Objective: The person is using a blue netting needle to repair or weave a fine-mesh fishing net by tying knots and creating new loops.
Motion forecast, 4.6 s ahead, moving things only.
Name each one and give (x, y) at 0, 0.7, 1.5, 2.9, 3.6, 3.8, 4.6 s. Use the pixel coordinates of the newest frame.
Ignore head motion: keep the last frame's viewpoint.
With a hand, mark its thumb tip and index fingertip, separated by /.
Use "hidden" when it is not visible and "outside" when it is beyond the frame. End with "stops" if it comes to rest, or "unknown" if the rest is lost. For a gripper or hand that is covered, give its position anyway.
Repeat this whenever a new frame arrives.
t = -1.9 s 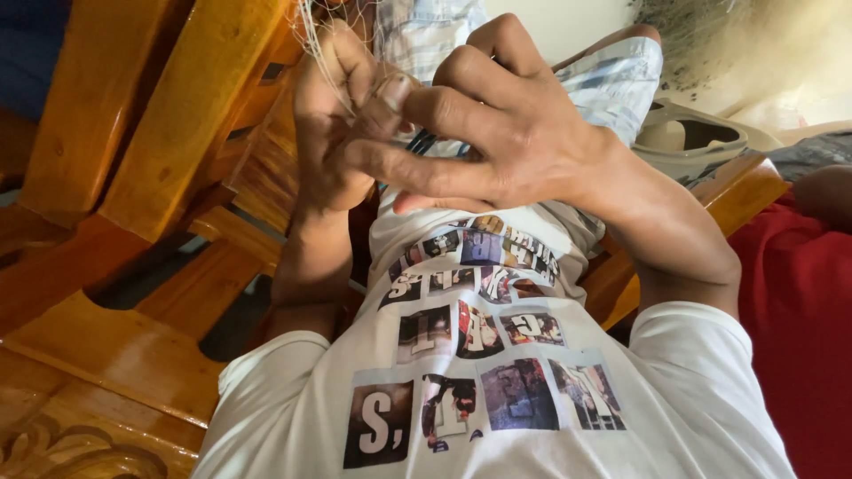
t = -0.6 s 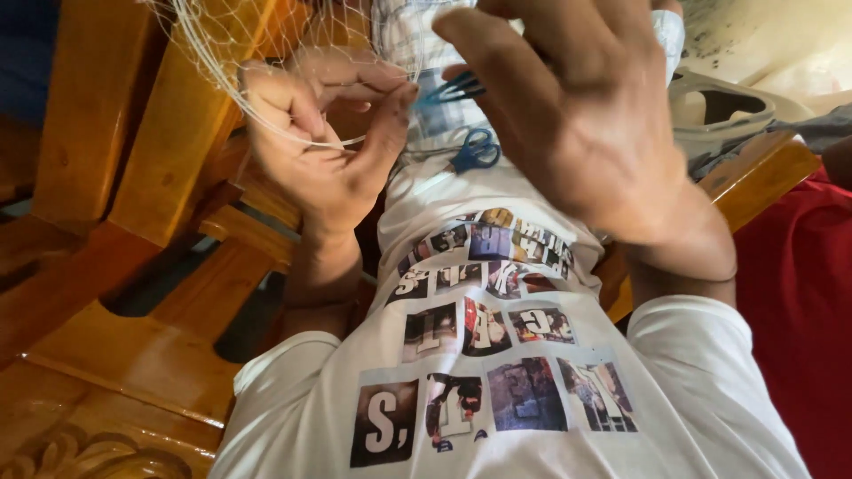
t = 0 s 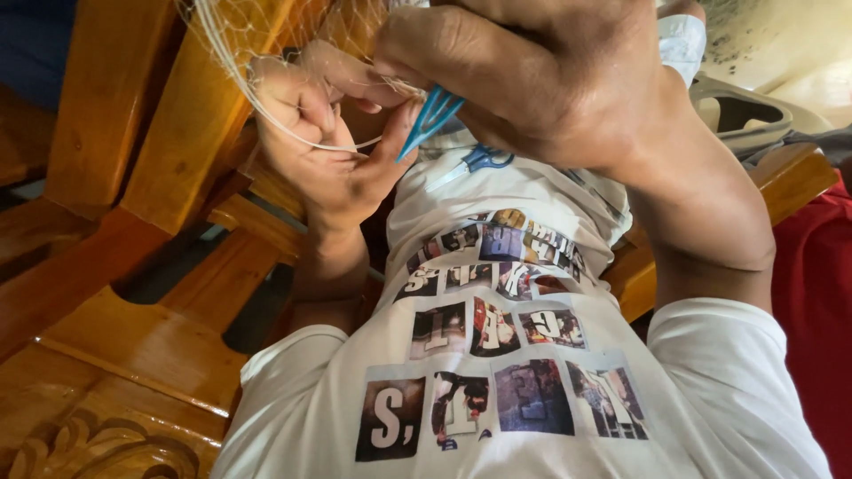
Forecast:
fine-mesh fishing net with white cord: (286, 47) (279, 50) (330, 44) (309, 69) (297, 65) (310, 58) (325, 53)
blue netting needle: (437, 113) (426, 97) (478, 79) (534, 129) (508, 202) (512, 58) (588, 121)
left hand: (417, 101)/(340, 112) (400, 110)/(324, 110) (395, 130)/(346, 102) (392, 163)/(340, 152) (397, 141)/(347, 142) (386, 127)/(335, 134) (385, 135)/(340, 127)
right hand: (414, 25)/(397, 37) (412, 69)/(379, 6) (416, 83)/(435, 89) (446, 149)/(438, 146) (436, 199)/(427, 174) (427, 105)/(444, 27) (531, 153)/(525, 121)

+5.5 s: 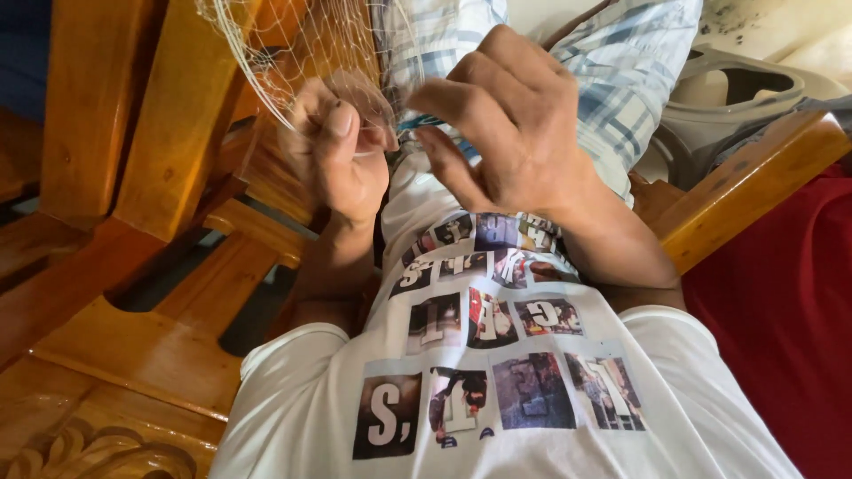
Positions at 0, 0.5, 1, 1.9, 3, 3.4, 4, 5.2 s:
fine-mesh fishing net with white cord: (313, 53) (328, 50) (309, 23) (303, 55) (335, 4) outside outside (331, 103)
blue netting needle: (423, 121) (408, 127) (434, 99) (408, 254) hidden hidden hidden (604, 100)
blue-handled scissors: (463, 144) (463, 144) (463, 144) (463, 144) hidden hidden (431, 119) outside
left hand: (349, 112)/(352, 131) (354, 107)/(352, 136) (323, 96)/(310, 108) (366, 117)/(322, 150) (403, 34)/(370, 48) (388, 6)/(356, 18) outside/(414, 27) (416, 165)/(355, 182)
right hand: (428, 121)/(418, 101) (426, 117)/(413, 118) (348, 160)/(412, 169) (410, 190)/(378, 191) (442, 112)/(440, 114) (443, 125)/(429, 125) (444, 171)/(441, 162) (647, 26)/(638, 21)

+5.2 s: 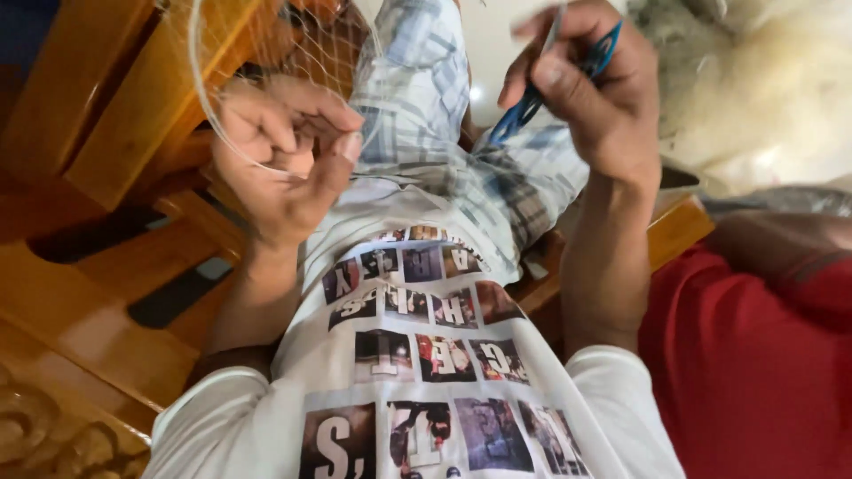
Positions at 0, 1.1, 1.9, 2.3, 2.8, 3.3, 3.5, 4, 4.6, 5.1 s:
fine-mesh fishing net with white cord: (280, 60) (270, 64) (281, 66) (275, 63) (291, 60) (285, 59) (275, 59) (294, 64) (298, 71) (296, 72)
blue netting needle: (519, 116) (480, 114) (433, 140) (423, 137) (424, 144) (425, 142) (460, 129) (442, 144) (425, 144) (415, 145)
blue-handled scissors: (586, 53) (422, 97) (474, 79) (455, 74) (472, 73) (486, 68) (480, 71) (500, 70) (505, 74) (509, 74)
left hand: (351, 135)/(291, 138) (384, 104)/(333, 114) (382, 98)/(337, 112) (376, 88)/(326, 110) (379, 101)/(316, 121) (376, 99)/(309, 117) (366, 90)/(301, 114) (379, 104)/(321, 132) stops
right hand: (550, 58)/(546, 57) (410, 97)/(414, 80) (403, 84)/(417, 62) (395, 82)/(407, 47) (407, 85)/(412, 53) (411, 75)/(413, 54) (409, 88)/(416, 65) (408, 91)/(418, 64) (417, 80)/(417, 63) (444, 79)/(417, 68)

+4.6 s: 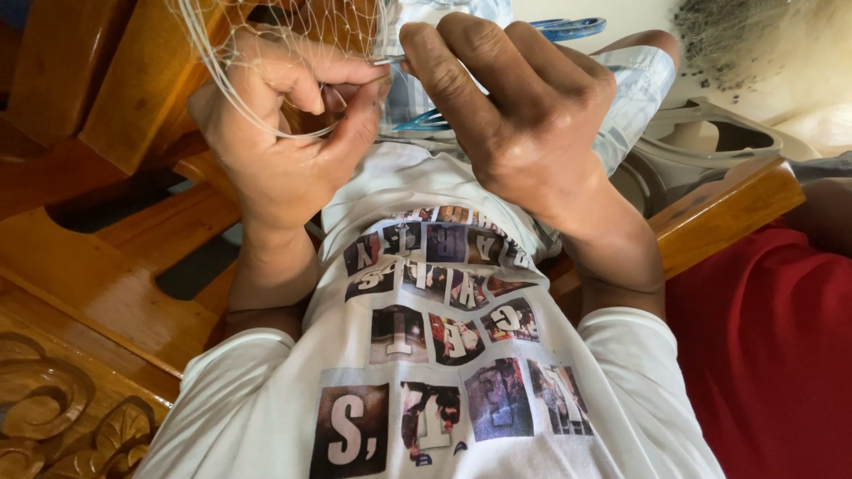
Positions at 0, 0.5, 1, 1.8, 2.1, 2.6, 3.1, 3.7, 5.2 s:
fine-mesh fishing net with white cord: (280, 37) (280, 38) (254, 47) (259, 42) (260, 43) (293, 41) (292, 21) (318, 31) outside
blue netting needle: (426, 122) (414, 124) (486, 96) (465, 71) (464, 68) (426, 102) (497, 22) (476, 139) hidden
blue-handled scissors: (519, 37) (522, 37) (418, 96) (440, 88) (437, 81) (412, 124) (430, 117) stops
left hand: (374, 68)/(313, 106) (377, 72)/(313, 104) (361, 64)/(290, 112) (372, 43)/(306, 83) (370, 43)/(308, 87) outside/(307, 31) outside/(296, 4) (384, 95)/(329, 95) (390, 123)/(299, 72)
right hand: (416, 45)/(417, 24) (445, 44)/(418, 30) (400, 109)/(412, 87) (394, 102)/(395, 88) (394, 91)/(393, 91) (399, 130)/(412, 132) (468, 45)/(434, 7) (468, 146)/(442, 96) (391, 204)/(378, 214)

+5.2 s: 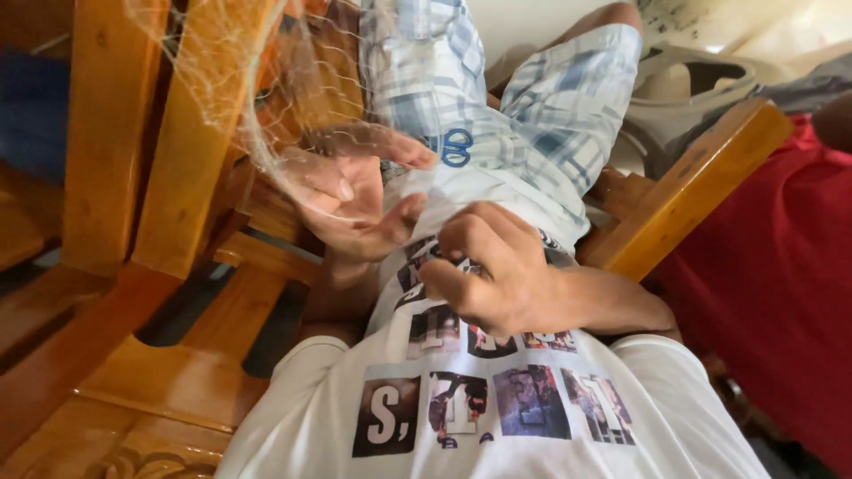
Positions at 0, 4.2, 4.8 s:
fine-mesh fishing net with white cord: (273, 87) outside outside
left hand: (423, 193)/(353, 187) outside (426, 53)/(395, 64)
right hand: (442, 259)/(435, 272) (456, 65)/outside (816, 105)/(844, 53)

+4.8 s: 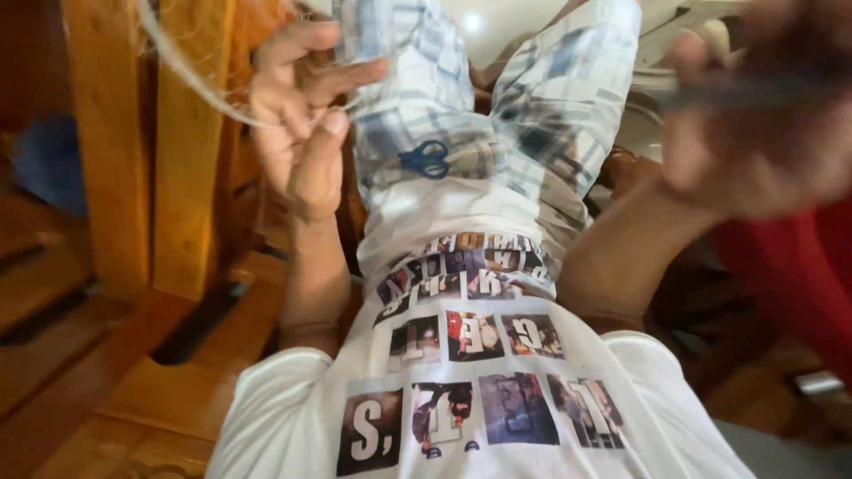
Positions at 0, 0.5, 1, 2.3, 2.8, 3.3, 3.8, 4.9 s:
fine-mesh fishing net with white cord: (226, 53) (266, 98) (258, 100) (237, 88) (225, 121) (238, 130) (257, 117) (255, 135)
blue netting needle: (752, 93) (387, 400) hidden hidden (347, 336) (324, 332) (310, 336) (265, 337)
left hand: (342, 115)/(316, 128) (393, 135)/(334, 139) (337, 128)/(325, 127) (333, 134)/(316, 131) (348, 186)/(305, 170) (374, 170)/(308, 166) (378, 167)/(317, 157) (357, 181)/(310, 170)
right hand: (820, 96)/(840, 38) (390, 364)/(394, 375) (346, 392)/(343, 394) (344, 350)/(350, 363) (336, 281)/(327, 282) (324, 284)/(307, 277) (296, 278)/(272, 273) (263, 292)/(212, 281)

